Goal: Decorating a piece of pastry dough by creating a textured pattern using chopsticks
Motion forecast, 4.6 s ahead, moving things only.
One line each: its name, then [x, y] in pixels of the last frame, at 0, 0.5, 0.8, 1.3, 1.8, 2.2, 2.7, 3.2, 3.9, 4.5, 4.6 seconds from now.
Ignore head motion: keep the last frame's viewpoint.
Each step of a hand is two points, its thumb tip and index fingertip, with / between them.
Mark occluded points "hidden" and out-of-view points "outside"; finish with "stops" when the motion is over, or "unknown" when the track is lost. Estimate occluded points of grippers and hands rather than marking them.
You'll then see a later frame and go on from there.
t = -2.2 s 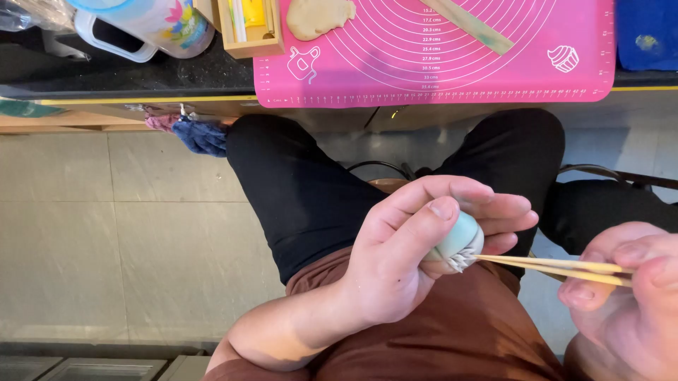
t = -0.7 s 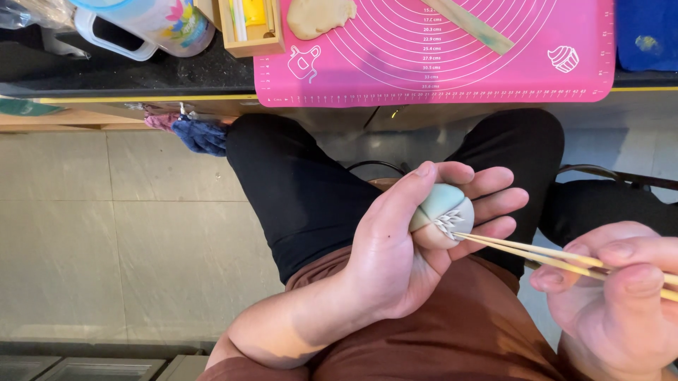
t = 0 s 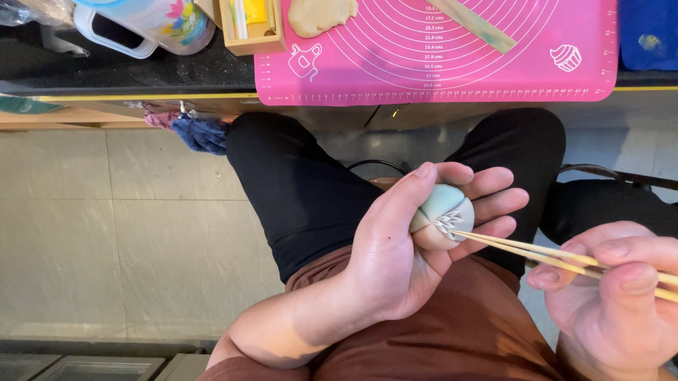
left hand: [432, 170]/[472, 177] [429, 172]/[469, 179] [430, 171]/[469, 178] [420, 173]/[457, 177] [417, 175]/[451, 179] [420, 176]/[453, 179] [419, 176]/[452, 179] [417, 178]/[450, 182] [416, 180]/[449, 183] stops
right hand: [640, 276]/[608, 255] [636, 272]/[605, 253] [640, 270]/[611, 253] [640, 256]/[605, 251] [628, 250]/[597, 245] [627, 248]/[594, 243] [622, 247]/[588, 239] [616, 243]/[582, 238] [613, 250]/[584, 242] [618, 251]/[589, 249] [618, 251]/[589, 251]

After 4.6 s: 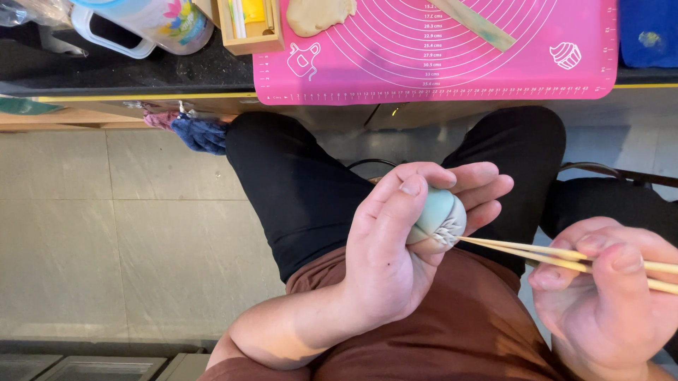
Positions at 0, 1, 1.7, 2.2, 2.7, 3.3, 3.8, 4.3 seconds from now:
pastel multicolored dough ball: [438, 219] [437, 219] [392, 222] [441, 196] [456, 204] [455, 213] stops
pair of wooden chopsticks: [572, 259] [573, 260] [643, 96] outside outside [598, 261] [581, 267] [580, 264]
left hand: [419, 182]/[449, 185] [416, 179]/[449, 182] [370, 178]/[406, 185] [428, 153]/[468, 159] [457, 176]/[490, 162] [457, 182]/[493, 169] stops
right hand: [618, 249]/[589, 249] [638, 256]/[604, 255] [661, 81]/[644, 84] outside outside [647, 289]/[677, 274] outside/[648, 274] [674, 302]/[640, 271]

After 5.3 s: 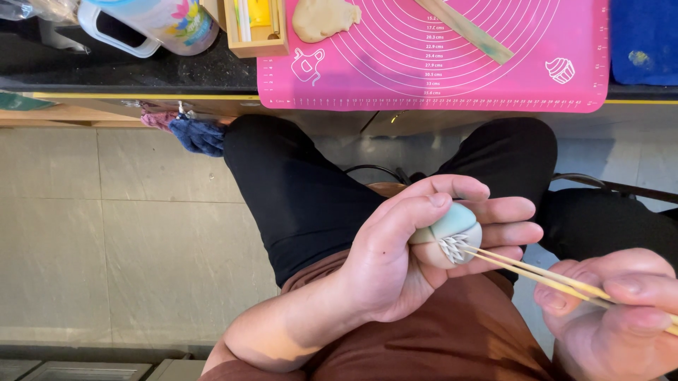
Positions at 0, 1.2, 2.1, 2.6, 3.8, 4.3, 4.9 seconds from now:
pair of wooden chopsticks: [570, 286] [574, 263] [574, 262] [571, 262] [573, 267] stops
left hand: [447, 205]/[482, 193] [425, 212]/[454, 196] [432, 214]/[457, 198] [432, 212]/[459, 197] [440, 211]/[465, 197] [439, 211]/[467, 197] [442, 213]/[472, 200]
right hand: [659, 326]/[617, 290] [629, 255]/[595, 253] [623, 251]/[584, 249] [623, 249]/[583, 251] [630, 260]/[594, 261] [631, 253]/[593, 253] [632, 259]/[593, 260]

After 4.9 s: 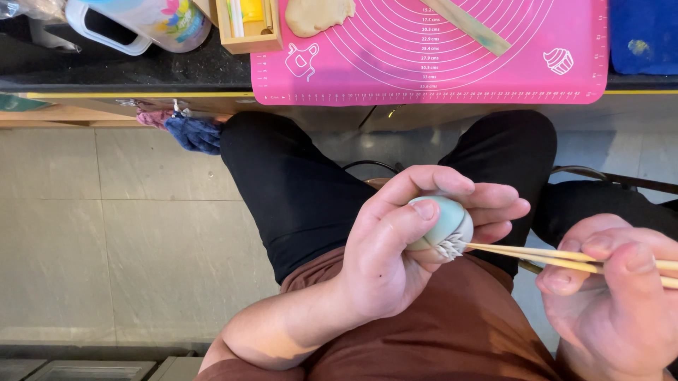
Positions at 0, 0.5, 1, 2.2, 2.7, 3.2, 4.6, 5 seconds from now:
pastel multicolored dough ball: [442, 229] [441, 229] [440, 227] [445, 206] [444, 218] [451, 217] [399, 241] [366, 261]
pair of wooden chopsticks: [572, 260] [572, 265] [570, 265] outside outside [620, 236] [617, 164] [543, 113]
left hand: [437, 208]/[467, 194] [436, 210]/[463, 195] [436, 208]/[460, 192] [440, 173]/[474, 167] [437, 178]/[478, 180] [434, 179]/[489, 165] [396, 202]/[433, 202] [358, 225]/[392, 219]
right hand: [630, 252]/[591, 253] [635, 256]/[596, 262] [645, 260]/[603, 261] outside outside [671, 273]/outside outside/[672, 183] [531, 101]/[540, 90]

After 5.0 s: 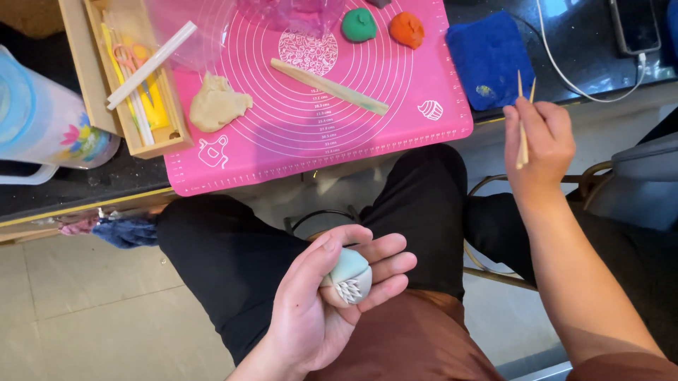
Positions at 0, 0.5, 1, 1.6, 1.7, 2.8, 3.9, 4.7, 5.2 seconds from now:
pastel multicolored dough ball: [345, 278] [338, 283] [404, 245] [418, 257] [418, 259] [422, 263] [388, 257] [399, 253] [407, 258]
pair of wooden chopsticks: [523, 121] [529, 159] [552, 254] [546, 271] [545, 271] [546, 272] [569, 268] [556, 280] [552, 273]
left hand: [338, 243]/[370, 237] [329, 249]/[359, 241] [398, 203]/[437, 205] [417, 219]/[462, 221] [419, 220]/[464, 222] [424, 219]/[472, 227] [374, 226]/[418, 209] [390, 221]/[429, 206] [401, 227]/[440, 212]
right hand: [512, 109]/[520, 99] [511, 141]/[517, 134] [647, 273]/[620, 257] [642, 279]/[606, 268] [638, 282]/[607, 268] [635, 275]/[603, 265] [636, 289]/[607, 289] [641, 285]/[620, 270] [638, 267]/[615, 260]

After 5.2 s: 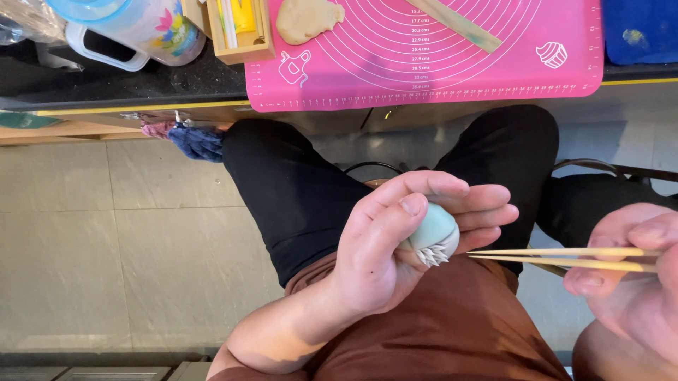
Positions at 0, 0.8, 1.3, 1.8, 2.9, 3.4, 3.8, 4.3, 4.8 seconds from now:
pastel multicolored dough ball: [430, 235] [438, 243] [439, 244] [439, 246] [440, 250] [442, 250] stops
pair of wooden chopsticks: [574, 257] [564, 254] [562, 252] [561, 252] [560, 253] [562, 256] [564, 256] [567, 259] [570, 262]
left hand: [423, 203]/[463, 189] [431, 216]/[470, 201] [433, 218]/[473, 204] [433, 219]/[475, 205] [436, 220]/[481, 208] [439, 217]/[482, 209] [441, 217]/[483, 209] [442, 221]/[487, 211] [446, 224]/[487, 213]
right hand: [667, 249]/[641, 242] [658, 236]/[622, 242] [655, 237]/[619, 241] [652, 231]/[612, 236] [647, 230]/[608, 235] [651, 236]/[610, 239] [653, 236]/[612, 240] [654, 240]/[613, 245] [630, 250]/[622, 250]

